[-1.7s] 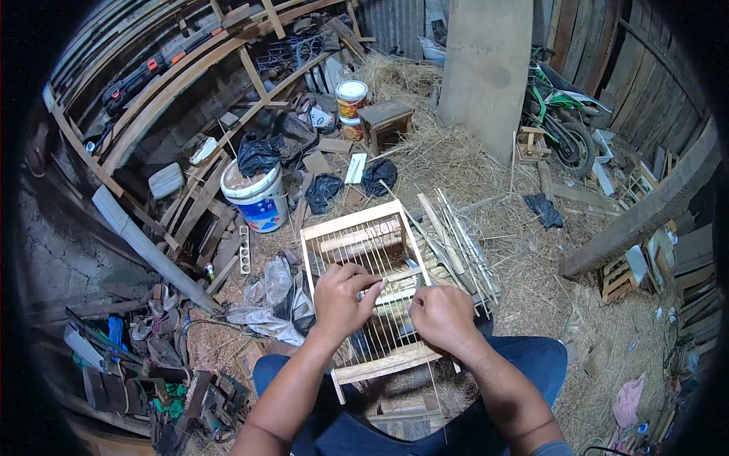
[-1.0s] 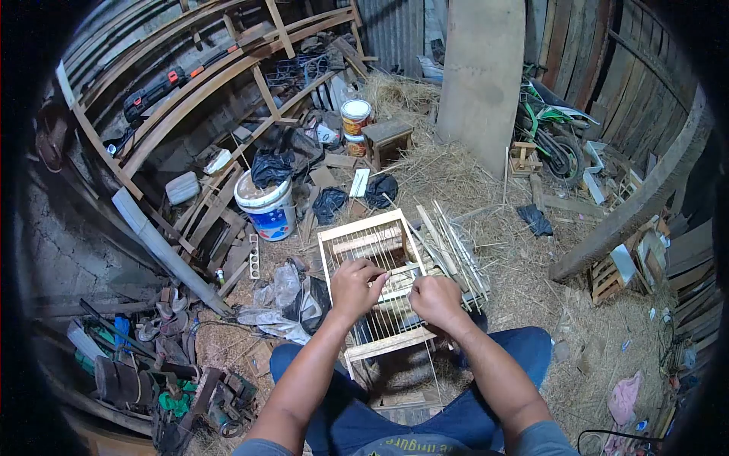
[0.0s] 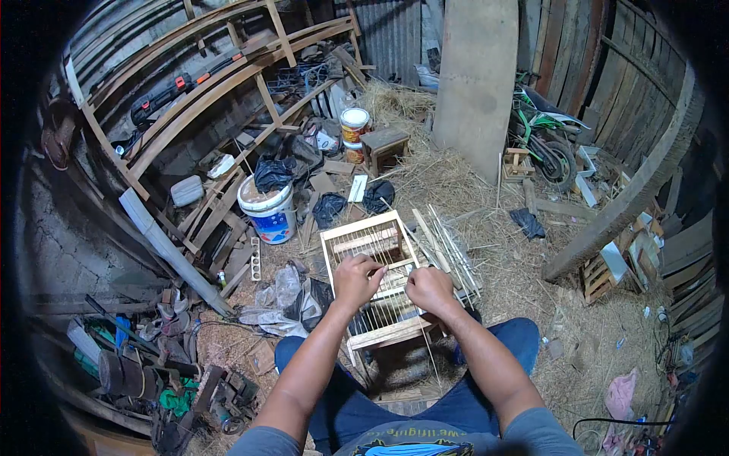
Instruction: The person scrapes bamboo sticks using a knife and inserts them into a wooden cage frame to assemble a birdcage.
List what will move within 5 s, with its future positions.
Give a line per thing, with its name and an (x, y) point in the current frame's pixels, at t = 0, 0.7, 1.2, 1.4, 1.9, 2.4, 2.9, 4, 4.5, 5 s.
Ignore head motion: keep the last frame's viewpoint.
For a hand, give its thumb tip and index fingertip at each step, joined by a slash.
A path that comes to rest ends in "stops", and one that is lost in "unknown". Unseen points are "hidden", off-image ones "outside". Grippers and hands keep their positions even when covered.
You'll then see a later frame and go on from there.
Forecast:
thin bamboo stick: (424, 332) (425, 327) (428, 321) (425, 320) (425, 317) (429, 321) (430, 319) (429, 343) (424, 346) (428, 352)
left hand: (385, 270)/(379, 269) (384, 271)/(379, 269) (383, 271)/(379, 270) (384, 272)/(379, 269) (384, 269)/(379, 267) (385, 268)/(379, 267) (385, 270)/(379, 268) (411, 301)/(419, 298) (416, 308)/(418, 304) (417, 302)/(420, 302)
right hand: (413, 284)/(412, 285) (412, 281)/(413, 282) (410, 279)/(415, 281) (409, 277)/(412, 279) (408, 273)/(411, 274) (411, 277)/(413, 278) (410, 275)/(412, 277) (417, 308)/(416, 311) (418, 315)/(415, 314) (457, 278)/(462, 275)

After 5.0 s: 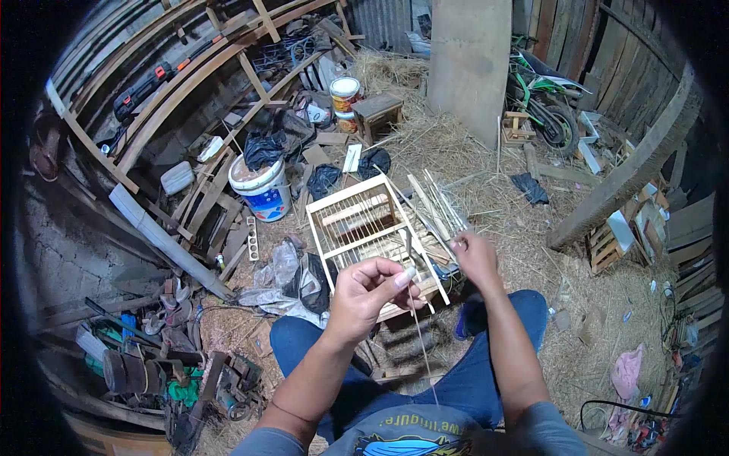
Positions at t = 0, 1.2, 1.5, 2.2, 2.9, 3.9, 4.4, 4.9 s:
thin bamboo stick: (419, 334) (394, 322) (393, 327) (398, 328) (392, 335) (382, 340) stops
black-handled knife: hidden (425, 255) (428, 250) (463, 224) (407, 278) (404, 276) stops
left hand: (404, 275)/(409, 275) (398, 279)/(401, 262) (398, 281)/(401, 263) (404, 278)/(408, 260) (404, 287)/(405, 260) (400, 291)/(403, 272) (400, 292)/(403, 272) (398, 291)/(399, 269)
right hand: (455, 246)/(460, 243) (440, 266)/(444, 260) (436, 264)/(444, 256) (474, 251)/(469, 234) (455, 293)/(424, 271) (453, 288)/(424, 270) (457, 283)/(428, 260) (455, 285)/(425, 266)

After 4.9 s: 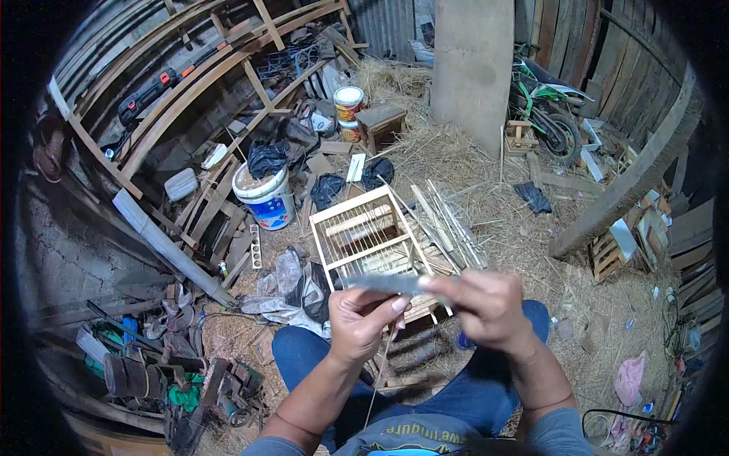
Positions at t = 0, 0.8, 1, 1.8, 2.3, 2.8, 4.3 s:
black-handled knife: (408, 285) (407, 293) (417, 286) (434, 265) (425, 277) (415, 293) (410, 304)
right hand: (458, 298)/(428, 280) (450, 304)/(423, 287) (456, 297)/(431, 280) (458, 288)/(445, 268) (455, 295)/(436, 272) (454, 306)/(428, 289) (452, 318)/(423, 299)

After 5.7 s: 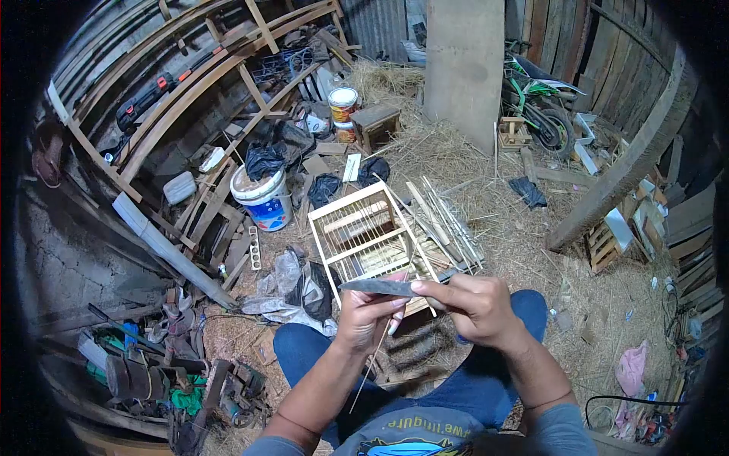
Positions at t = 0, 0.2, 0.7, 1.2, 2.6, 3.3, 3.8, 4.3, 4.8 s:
black-handled knife: (406, 288) (406, 294) (422, 269) (443, 213) (413, 295) (420, 289) (414, 296) (416, 293) (445, 255)
left hand: (398, 302)/(402, 273) (400, 302)/(402, 275) (402, 294)/(405, 275) (415, 306)/(419, 286) (402, 310)/(408, 279) (408, 302)/(413, 271) (403, 299)/(413, 275) (402, 305)/(414, 274) (397, 299)/(407, 270)
right hand: (441, 302)/(416, 283) (445, 306)/(416, 287) (457, 284)/(433, 264) (428, 250)/(431, 259) (437, 303)/(437, 285) (449, 296)/(446, 278) (442, 299)/(439, 283) (440, 299)/(437, 286) (467, 264)/(463, 253)

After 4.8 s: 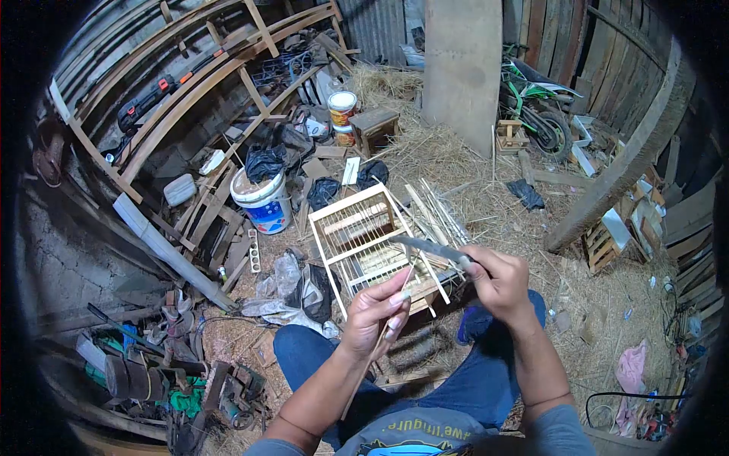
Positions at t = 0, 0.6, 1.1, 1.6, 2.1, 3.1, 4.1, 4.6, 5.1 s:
black-handled knife: (444, 252) (427, 279) (419, 284) (426, 281) (422, 280) (461, 245) (422, 280) (435, 265) (412, 290)
left hand: (398, 296)/(408, 268) (399, 298)/(414, 268) (403, 301)/(419, 272) (401, 307)/(417, 272) (402, 303)/(420, 274) stops
right hand: (466, 260)/(462, 251) (452, 282)/(447, 272) (441, 291)/(439, 281) (452, 286)/(449, 274) (447, 284)/(441, 275) (457, 264)/(455, 263) (446, 288)/(448, 281) (454, 271)/(456, 267) (435, 298)/(438, 287)

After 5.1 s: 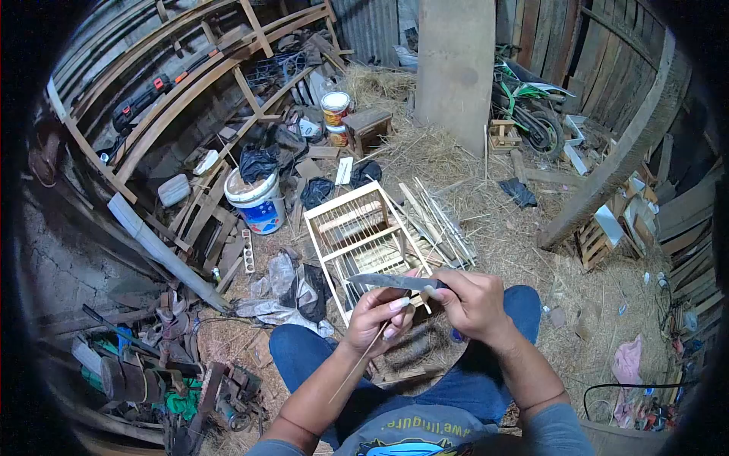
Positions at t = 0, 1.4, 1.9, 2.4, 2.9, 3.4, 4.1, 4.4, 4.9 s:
black-handled knife: (410, 283) (421, 275) (454, 242) (410, 276) (406, 288) (412, 280) (442, 216) (404, 277) (402, 288)
right hand: (433, 289)/(435, 279) (443, 282)/(446, 274) (445, 265)/(447, 263) (430, 282)/(432, 279) (430, 290)/(431, 284) (434, 283)/(436, 277) (429, 249)/(429, 256) (421, 283)/(422, 279) (424, 293)/(428, 286)

